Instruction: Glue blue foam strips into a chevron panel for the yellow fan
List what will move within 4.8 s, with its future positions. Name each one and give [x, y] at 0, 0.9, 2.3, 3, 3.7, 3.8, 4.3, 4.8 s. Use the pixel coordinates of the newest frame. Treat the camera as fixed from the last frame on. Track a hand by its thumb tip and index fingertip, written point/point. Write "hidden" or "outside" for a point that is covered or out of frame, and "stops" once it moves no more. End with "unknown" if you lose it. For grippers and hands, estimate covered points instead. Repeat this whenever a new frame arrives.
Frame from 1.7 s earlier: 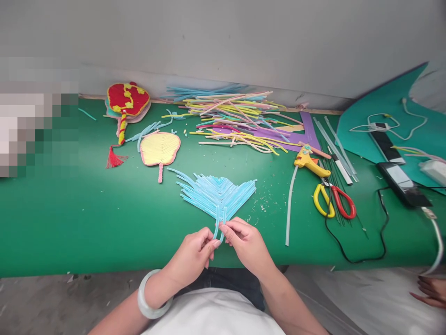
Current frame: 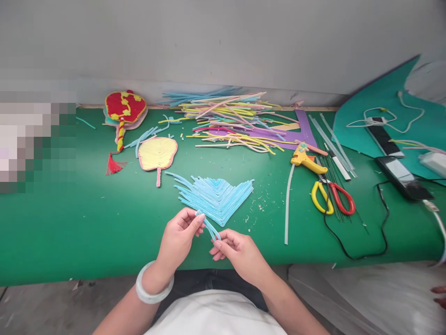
light blue strip: [210, 228] [191, 198] [195, 202] [210, 223] [208, 229] [208, 229] [203, 212] [202, 215]
red and yellow scissors: [330, 191] [331, 191] [411, 219] [247, 264] [240, 267] [240, 266] [239, 270] [315, 207]
left hand: [206, 214]/[200, 221] [195, 192]/[189, 196] [195, 194]/[191, 203] [202, 201]/[195, 210] [211, 205]/[203, 216] [211, 204]/[203, 216] [197, 195]/[191, 205] [194, 196]/[189, 206]
right hand: [211, 242]/[212, 245] [353, 196]/[349, 191] [388, 237]/[380, 222] [237, 272]/[239, 255] [227, 275]/[233, 263] [226, 275]/[233, 263] [225, 279]/[234, 267] [310, 211]/[318, 205]

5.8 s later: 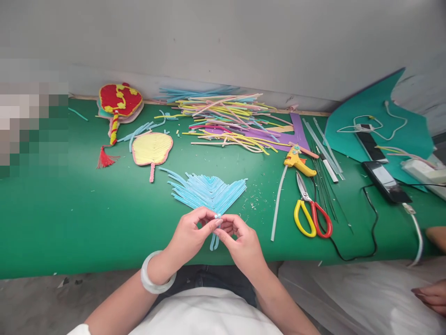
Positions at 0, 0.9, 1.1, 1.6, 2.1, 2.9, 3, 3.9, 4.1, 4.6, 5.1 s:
light blue strip: [215, 236] [228, 213] [228, 212] [227, 211] [228, 210] [228, 210] [227, 209] stops
yellow fan with pink trim: [152, 150] [152, 150] [152, 150] [152, 150] [152, 150] [152, 150] [152, 150] [153, 150] [150, 149] [151, 158] [208, 198]
left hand: [222, 220]/[219, 224] [205, 230]/[213, 224] [218, 246]/[224, 241] [220, 245]/[224, 233] [221, 243]/[225, 232] [220, 244]/[224, 232] [220, 243]/[224, 231] [151, 177]/[146, 179] [148, 169]/[147, 177] [168, 198]/[163, 193] [222, 237]/[211, 239]
right hand: [214, 228]/[214, 223] [234, 205]/[236, 212] [234, 204]/[235, 210] [232, 204]/[234, 210] [234, 204]/[235, 207] [235, 203]/[235, 207] [235, 203]/[235, 207] [242, 202]/[241, 199] [244, 199]/[242, 196] [243, 199]/[238, 192] [243, 200]/[237, 193]

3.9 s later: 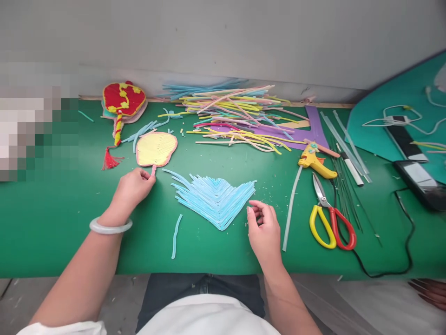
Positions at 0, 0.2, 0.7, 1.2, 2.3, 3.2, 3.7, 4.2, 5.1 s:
light blue strip: [236, 214] [236, 214] [236, 214] [236, 214] [236, 214] [236, 214] [236, 214] [236, 214] [232, 228]
yellow fan with pink trim: [156, 151] [153, 150] [151, 161] [213, 204] [215, 205] [217, 203] [125, 165] [122, 171] [118, 179]
left hand: [155, 178]/[150, 181] [151, 171]/[150, 179] [169, 205]/[165, 198] [227, 249]/[216, 248] [229, 248]/[218, 249] [233, 244]/[221, 246] [159, 205]/[149, 205] unknown
right hand: [250, 207]/[249, 204] [253, 204]/[250, 201] [251, 205]/[245, 196] [251, 206]/[244, 196] [251, 206]/[244, 198] [253, 206]/[246, 198] [248, 206]/[243, 197] [247, 206]/[242, 198] [252, 212]/[248, 211]

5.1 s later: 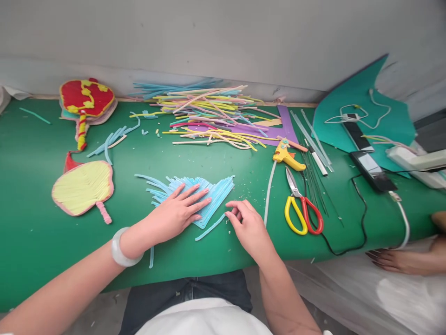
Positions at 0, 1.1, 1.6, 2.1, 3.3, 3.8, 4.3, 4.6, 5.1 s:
blue chevron panel: [199, 196] [191, 185] stops
yellow hot glue gun: [286, 155] [283, 153] [310, 159] [330, 151] [230, 205] [229, 205] [230, 205] [230, 207] [229, 210]
left hand: [201, 216]/[212, 201] [193, 204]/[201, 189] unknown
right hand: [231, 209]/[228, 209] [286, 162]/[286, 154] [297, 172]/[311, 159] [309, 157]/[307, 159] [231, 195]/[220, 214] [229, 195]/[219, 215] [227, 197]/[220, 218] [227, 199]/[220, 221] [227, 201]/[221, 224]

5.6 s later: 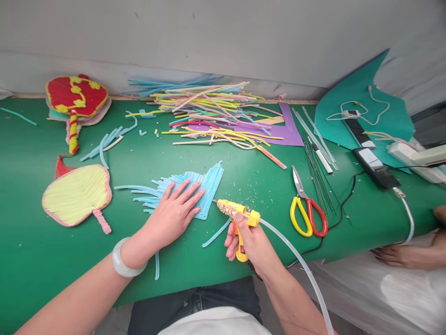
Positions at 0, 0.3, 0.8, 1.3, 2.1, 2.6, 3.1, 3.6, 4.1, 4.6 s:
light blue strip: [217, 234] [217, 234] [217, 234] [217, 234] [217, 234] [217, 234] [217, 234] [217, 234] [218, 219] [215, 206]
yellow hot glue gun: [239, 219] [239, 221] [239, 225] [238, 229] [237, 234] [252, 221] [266, 177] [273, 168] stops
right hand: [235, 209]/[230, 234] [235, 212]/[230, 237] [234, 217]/[231, 244] [231, 223]/[230, 250] [230, 229]/[230, 257] [246, 219]/[235, 235] [268, 189]/[266, 177] [275, 185]/[269, 175] [226, 223]/[217, 223] [221, 214]/[221, 207]

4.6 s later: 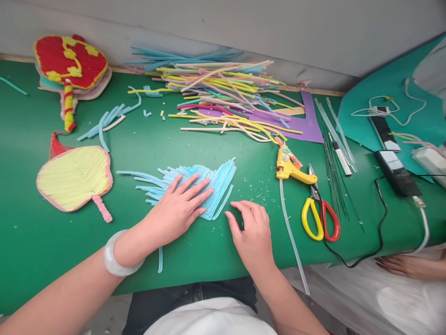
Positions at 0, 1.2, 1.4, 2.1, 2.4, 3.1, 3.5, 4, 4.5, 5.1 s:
left hand: [205, 208]/[214, 191] [204, 208]/[214, 192] [204, 208]/[214, 191] [204, 207]/[215, 190] [202, 204]/[219, 195] [223, 189]/[228, 190] stops

